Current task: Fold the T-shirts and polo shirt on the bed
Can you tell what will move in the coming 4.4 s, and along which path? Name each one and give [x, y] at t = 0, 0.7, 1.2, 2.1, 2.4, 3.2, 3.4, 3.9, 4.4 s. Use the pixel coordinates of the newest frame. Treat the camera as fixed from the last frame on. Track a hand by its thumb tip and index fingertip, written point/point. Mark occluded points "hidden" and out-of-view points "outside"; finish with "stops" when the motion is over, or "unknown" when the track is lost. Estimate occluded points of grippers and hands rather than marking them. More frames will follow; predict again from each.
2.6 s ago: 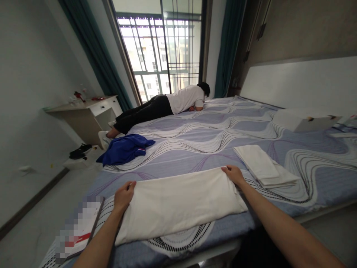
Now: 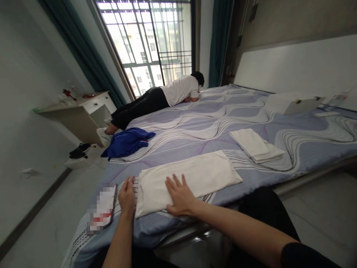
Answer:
white T-shirt: [189, 179] [199, 170] [212, 174] [195, 177] [190, 183] [191, 182] [190, 181] [191, 176] [190, 179]
right hand: [168, 204]/[168, 179] [175, 165]/[172, 167] [234, 164]/[230, 168] [211, 170]/[210, 167] [203, 171]/[203, 169] [205, 166]/[207, 169] [203, 163]/[205, 165] [193, 171]/[191, 160] [212, 167]/[213, 164]

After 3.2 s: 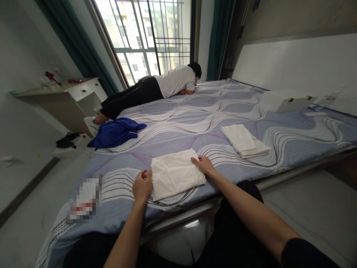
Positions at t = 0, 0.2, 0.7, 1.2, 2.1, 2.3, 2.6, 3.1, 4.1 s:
left hand: [151, 169]/[148, 170] [156, 160]/[155, 163] [173, 165]/[173, 155] [155, 181]/[152, 174] [156, 192]/[156, 192] [156, 192]/[154, 192] [155, 193]/[154, 195] [170, 170]/[172, 160] [157, 179]/[156, 180]
right hand: [192, 158]/[194, 162] [190, 156]/[192, 158] [178, 163]/[178, 152] [198, 160]/[199, 157] [201, 168]/[205, 174] [200, 169]/[206, 177] [203, 168]/[210, 176] [176, 169]/[176, 158] [159, 182]/[140, 182]

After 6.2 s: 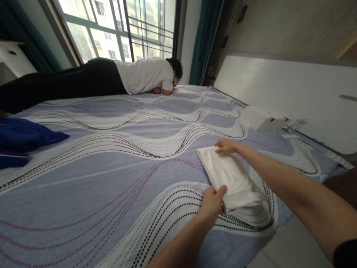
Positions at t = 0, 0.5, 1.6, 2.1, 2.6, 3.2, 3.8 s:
left hand: [228, 185]/[230, 188] [227, 184]/[229, 190] [234, 203]/[221, 180] outside/[223, 244] outside [39, 246]/[42, 217] [29, 165]/[5, 168]
right hand: [213, 151]/[219, 151] [216, 149]/[219, 150] [201, 157]/[202, 147] [192, 150]/[202, 143] outside [75, 235]/[94, 201] unknown

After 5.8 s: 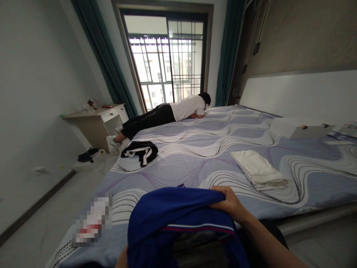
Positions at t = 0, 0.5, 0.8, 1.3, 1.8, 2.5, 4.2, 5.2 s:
blue polo shirt: [181, 216] [181, 211] [181, 209] [183, 222] [185, 220] [180, 209] [186, 233] [183, 185]

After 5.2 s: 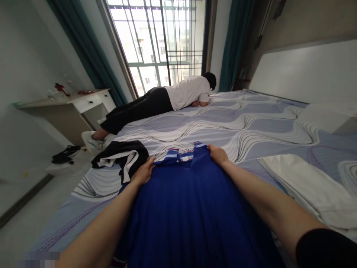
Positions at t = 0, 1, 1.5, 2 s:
blue polo shirt: [190, 212] [199, 256] outside outside
left hand: [154, 165]/[155, 158] outside unknown
right hand: [209, 148]/[209, 149] outside/[278, 265] outside outside

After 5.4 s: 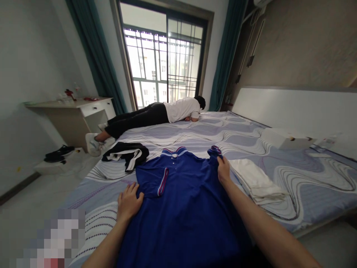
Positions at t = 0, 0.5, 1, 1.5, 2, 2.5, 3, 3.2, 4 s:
blue polo shirt: [184, 212] [178, 219] [172, 208] [175, 205] [175, 202] [175, 197] [174, 194] [175, 195] [169, 208]
left hand: [139, 191]/[138, 184] [140, 192]/[139, 185] [138, 174]/[136, 170] [145, 166]/[144, 165] [142, 164]/[140, 167] [146, 159]/[143, 161] [143, 158]/[141, 157] [143, 157]/[141, 157] [133, 190]/[133, 193]

